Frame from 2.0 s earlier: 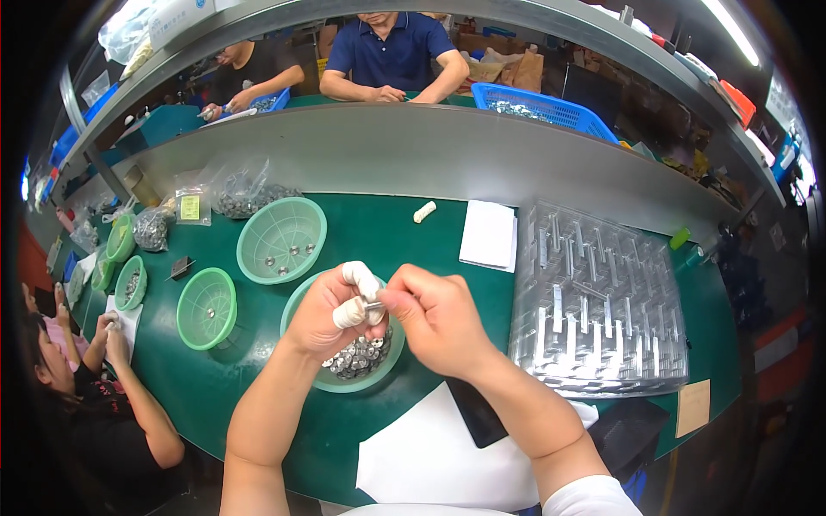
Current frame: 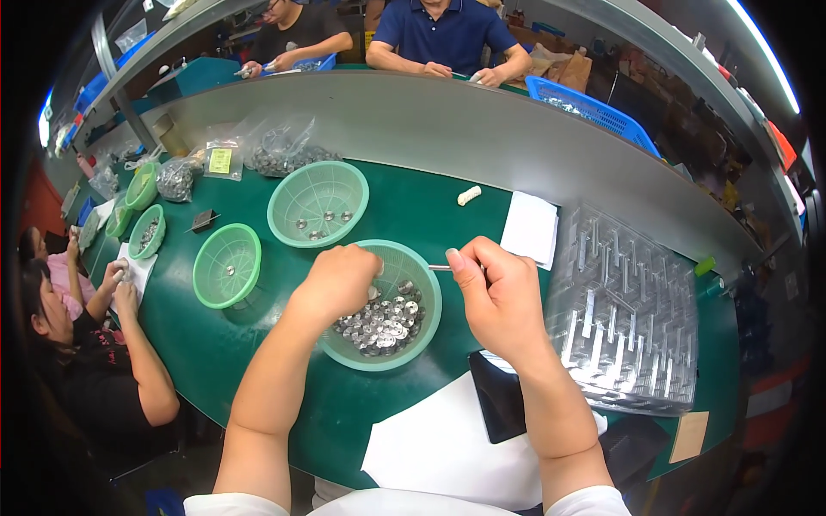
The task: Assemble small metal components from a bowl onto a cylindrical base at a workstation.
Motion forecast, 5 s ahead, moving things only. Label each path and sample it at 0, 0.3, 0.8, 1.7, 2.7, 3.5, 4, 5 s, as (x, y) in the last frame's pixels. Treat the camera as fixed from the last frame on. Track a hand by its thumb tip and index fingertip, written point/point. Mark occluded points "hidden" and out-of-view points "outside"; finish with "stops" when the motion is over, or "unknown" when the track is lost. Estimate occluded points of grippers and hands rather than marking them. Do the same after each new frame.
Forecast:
thin metal rod: (441, 268) (437, 270) (437, 269) (436, 269) (430, 285) (428, 283) (442, 271) (433, 276)
small round metal disc: hidden hidden hidden hidden (419, 290) (420, 287) (430, 275) (424, 277)
left hand: (364, 287)/(369, 272) (363, 296)/(374, 285) (371, 296)/(385, 283) (380, 303)/(389, 291) (413, 286)/(421, 275) (407, 282)/(418, 273) (434, 293)/(430, 261) (440, 285)/(436, 260)
right hand: (452, 252)/(466, 278) (447, 255)/(461, 279) (448, 254)/(462, 278) (446, 254)/(459, 276) (438, 265)/(444, 296) (437, 266)/(442, 295) (452, 250)/(454, 286) (441, 263)/(450, 281)

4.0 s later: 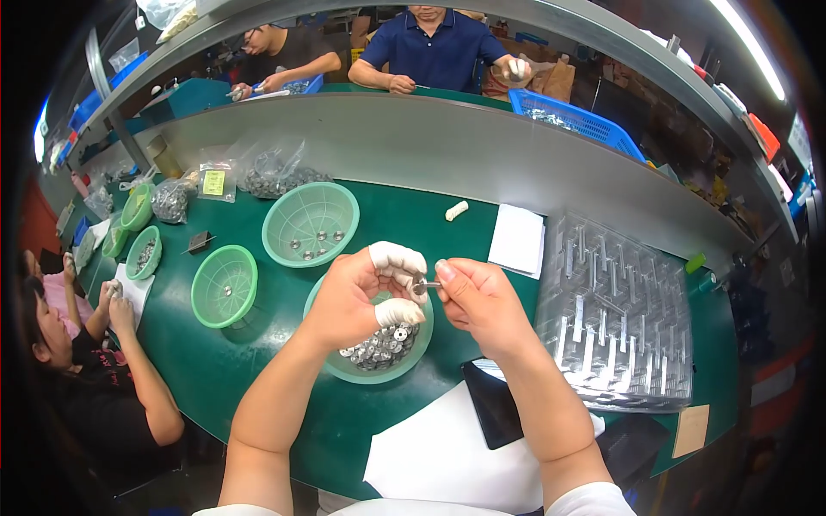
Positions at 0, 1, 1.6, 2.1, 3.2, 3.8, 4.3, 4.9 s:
thin metal rod: (431, 285) (422, 290) (460, 261) (436, 275) (423, 276) (423, 270) (433, 292) (422, 287)
small round metal disc: (418, 289) (411, 291) hidden hidden (311, 224) stops
small round metal disc: hidden hidden hidden hidden (414, 277) (417, 273) (422, 297) (408, 282)
left hand: (423, 306)/(419, 276) (429, 298)/(424, 275) (382, 254)/(384, 245) (310, 226)/(307, 204) (404, 275)/(417, 262) (413, 290)/(414, 254) (413, 300)/(422, 272) (426, 296)/(409, 291)
right hand: (440, 265)/(443, 299) (429, 277)/(439, 294) (469, 248)/(481, 276) (448, 257)/(462, 285) (432, 267)/(448, 279) (430, 269)/(450, 285) (440, 270)/(453, 305) (434, 272)/(444, 299)

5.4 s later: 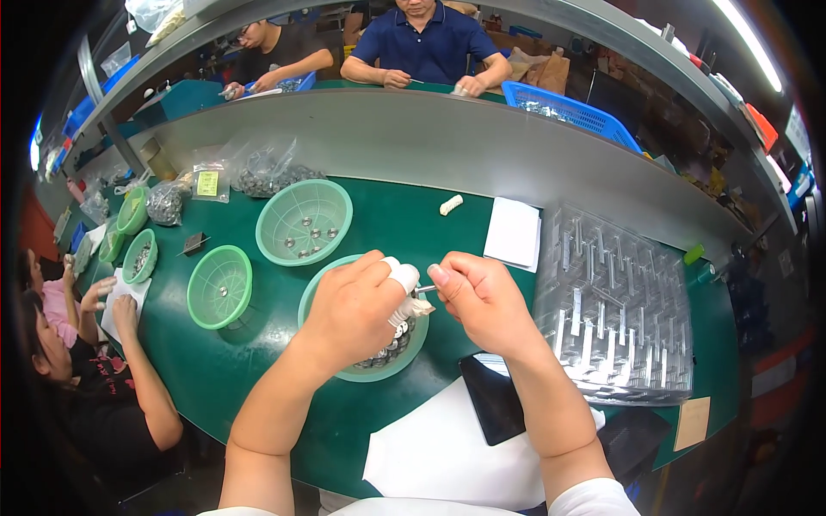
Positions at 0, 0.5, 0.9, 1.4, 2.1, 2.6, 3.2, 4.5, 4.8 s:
thin metal rod: (427, 289) (417, 285) (423, 307) (394, 344) (379, 348) (382, 356) (353, 408) (405, 425) (418, 424)
small round metal disc: (414, 292) (408, 281) (410, 312) (385, 345) (369, 346) (355, 360) (327, 393) (368, 445) (395, 433)
left hand: (411, 301)/(406, 286) (422, 296)/(406, 289) (436, 329)/(411, 298) (380, 361)/(362, 343) (361, 355)/(335, 348) (373, 374)/(333, 365) (366, 420)/(337, 360) (380, 490)/(377, 436) (420, 468)/(395, 427)
right hand: (431, 269)/(448, 299) (429, 270)/(442, 291) (427, 278)/(436, 315) (392, 330)/(414, 359) (383, 331)/(390, 366) (412, 328)/(368, 342) (419, 386)/(415, 420) (454, 426)/(479, 435) (461, 410)/(475, 424)

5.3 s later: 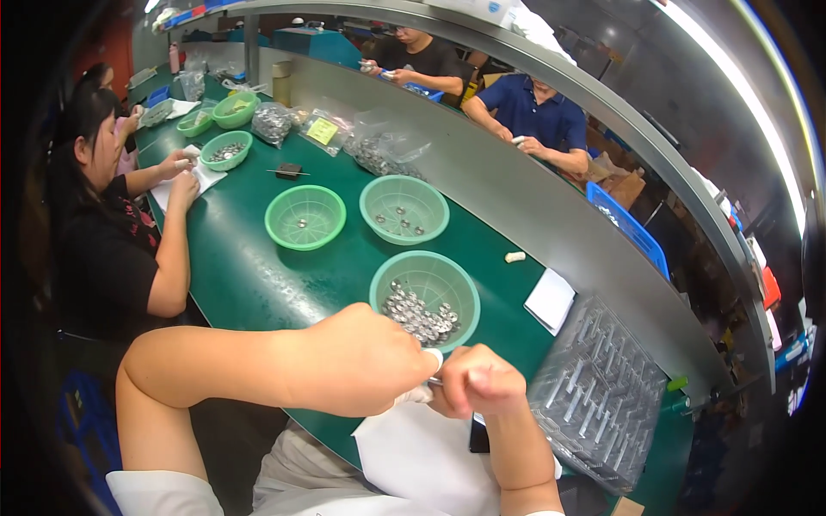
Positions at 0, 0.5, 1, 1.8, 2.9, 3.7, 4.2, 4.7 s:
thin metal rod: (435, 381) (375, 406) (492, 493) (453, 355) (529, 328) (519, 321) (525, 301) (512, 297)
small round metal disc: hidden hidden hidden hidden hidden hidden (481, 257) (501, 287)
left hand: (415, 389)/(402, 368) (344, 410)/(337, 404) (288, 400)/(261, 396) (373, 82)/(370, 99) (404, 274)/(420, 265) (388, 299)/(404, 295) (481, 251)/(485, 247) (488, 288)/(508, 276)
right hand: (474, 378)/(472, 408) (371, 431)/(401, 451) (441, 515)/(483, 512) (450, 392)/(479, 408) (527, 365)/(538, 386) (515, 357)/(526, 380) (525, 329)/(515, 353) (512, 324)/(494, 340)

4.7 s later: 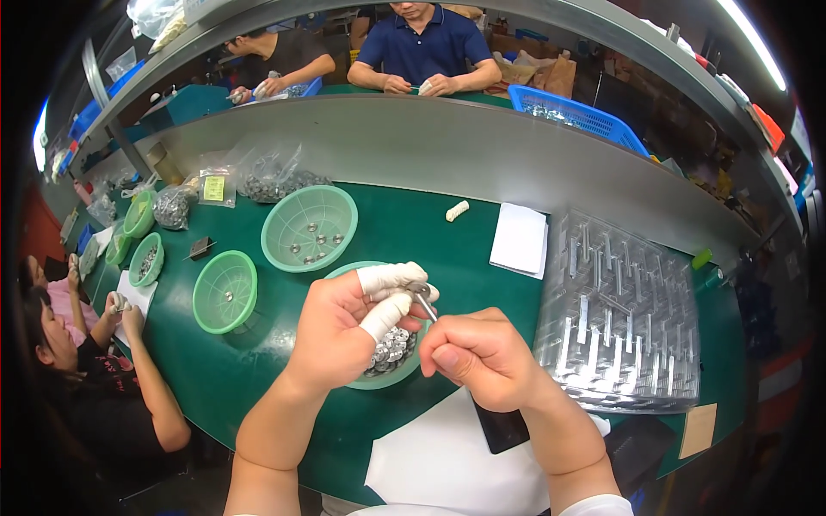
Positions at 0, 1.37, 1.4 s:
thin metal rod: (427, 307) (448, 311) (446, 308)
left hand: (402, 299)/(421, 272) (382, 267)/(427, 286) (364, 242)/(420, 266)
right hand: (434, 351)/(430, 370) (495, 316)/(493, 354) (496, 306)/(490, 348)

